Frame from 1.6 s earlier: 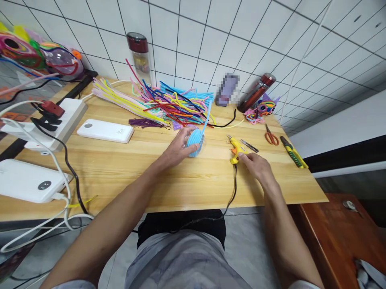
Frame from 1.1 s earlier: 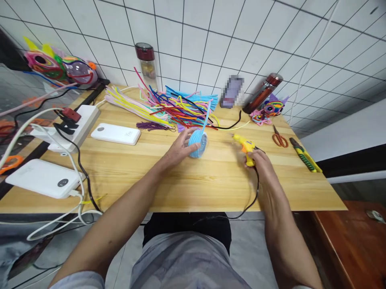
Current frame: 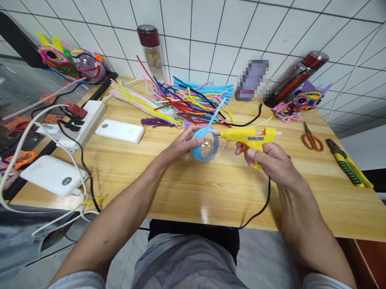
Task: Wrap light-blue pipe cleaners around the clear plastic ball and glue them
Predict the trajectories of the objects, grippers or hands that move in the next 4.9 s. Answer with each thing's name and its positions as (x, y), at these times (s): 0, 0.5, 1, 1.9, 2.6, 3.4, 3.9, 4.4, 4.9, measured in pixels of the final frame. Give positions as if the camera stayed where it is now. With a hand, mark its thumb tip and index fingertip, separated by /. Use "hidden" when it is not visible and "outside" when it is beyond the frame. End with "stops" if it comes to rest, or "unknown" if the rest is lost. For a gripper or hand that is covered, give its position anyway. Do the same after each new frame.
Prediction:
yellow hot glue gun: (253, 140) (245, 141) (242, 141) (243, 142) (243, 142) (246, 141) (248, 142) (256, 140) (270, 141)
right hand: (247, 150)/(250, 163) (240, 151)/(248, 164) (236, 151)/(247, 165) (238, 151)/(248, 166) (237, 151)/(249, 165) (239, 151)/(251, 164) (239, 151)/(251, 164) (247, 147)/(250, 157) (261, 140)/(262, 139)

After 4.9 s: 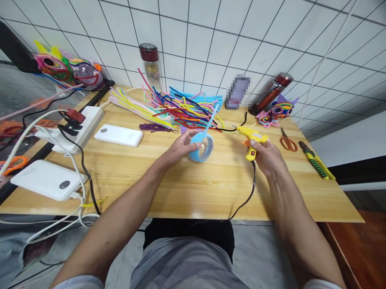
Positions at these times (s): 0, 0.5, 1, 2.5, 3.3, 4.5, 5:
yellow hot glue gun: (253, 140) (240, 156) stops
left hand: (204, 145)/(202, 133) (209, 155)/(207, 139) (209, 156)/(211, 138) (209, 154)/(208, 141) (208, 153)/(209, 141) (209, 155)/(209, 138) (210, 155)/(207, 141)
right hand: (247, 141)/(248, 141) (244, 152)/(255, 145) (214, 137)/(218, 138) (209, 142)/(217, 142) stops

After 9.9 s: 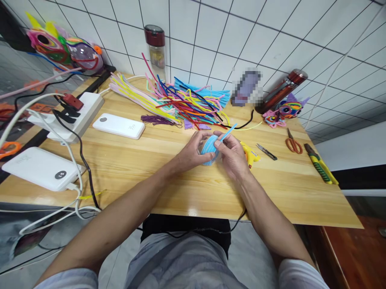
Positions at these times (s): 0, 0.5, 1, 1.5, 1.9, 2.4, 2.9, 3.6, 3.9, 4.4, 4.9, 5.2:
clear plastic ball wrapped in light-blue pipe cleaners: (209, 150) (210, 149) (210, 149) (209, 149) (208, 149) (209, 149) (211, 149) (207, 144) (202, 141) (204, 142) stops
yellow hot glue gun: (250, 155) (250, 155) (250, 155) (250, 155) (250, 155) (250, 155) (250, 155) (251, 150) (274, 128) (260, 132) (259, 137) (257, 137)
left hand: (215, 156)/(214, 136) (218, 154)/(217, 135) (217, 153)/(214, 134) (216, 153)/(214, 136) (215, 154)/(214, 134) (216, 157)/(214, 134) (216, 154)/(212, 134) (212, 150)/(207, 131) (207, 146)/(201, 128) (207, 142)/(205, 128) (207, 144)/(208, 130) (208, 145)/(209, 129)
right hand: (214, 142)/(216, 137) (215, 140)/(217, 138) (216, 140)/(218, 138) (214, 141)/(217, 140) (215, 140)/(218, 139) (214, 140)/(217, 139) (234, 138)/(237, 139) (247, 154)/(252, 161) (259, 140)/(254, 139) (246, 147)/(239, 154) (241, 150)/(238, 162) (239, 151)/(235, 161)

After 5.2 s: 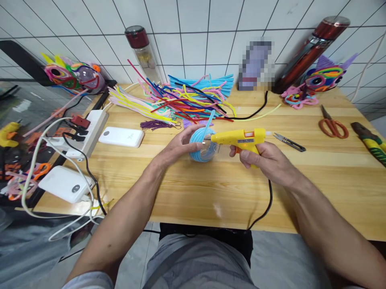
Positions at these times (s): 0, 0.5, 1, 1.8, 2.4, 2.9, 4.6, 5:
yellow hot glue gun: (244, 140) (242, 141) (242, 140) (242, 141) (245, 139) (244, 139) (252, 152) (243, 173)
left hand: (204, 147)/(207, 127) (204, 147)/(207, 127) (204, 147)/(207, 127) (204, 147)/(206, 127) (204, 147)/(207, 127) (205, 147)/(207, 127) (209, 149)/(207, 126) (214, 154)/(213, 128)
right hand: (239, 152)/(240, 162) (238, 153)/(247, 165) (237, 154)/(246, 165) (236, 153)/(247, 165) (239, 151)/(251, 165) (238, 151)/(250, 165) (251, 152)/(261, 146) (216, 133)/(218, 126)

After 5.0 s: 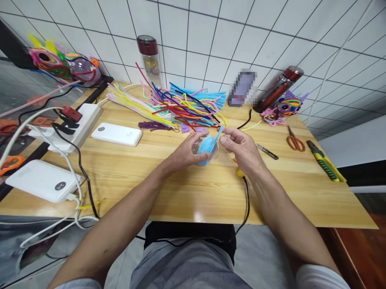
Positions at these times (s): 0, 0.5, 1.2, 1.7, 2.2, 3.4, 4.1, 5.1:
left hand: (212, 156)/(211, 134) (212, 157)/(212, 136) (211, 157)/(211, 137) (211, 158)/(211, 136) (210, 157)/(211, 135) (206, 165)/(213, 136) (211, 159)/(211, 137) (213, 150)/(209, 139)
right hand: (217, 137)/(216, 132) (211, 138)/(217, 138) (213, 138)/(218, 140) (210, 143)/(216, 143) stops

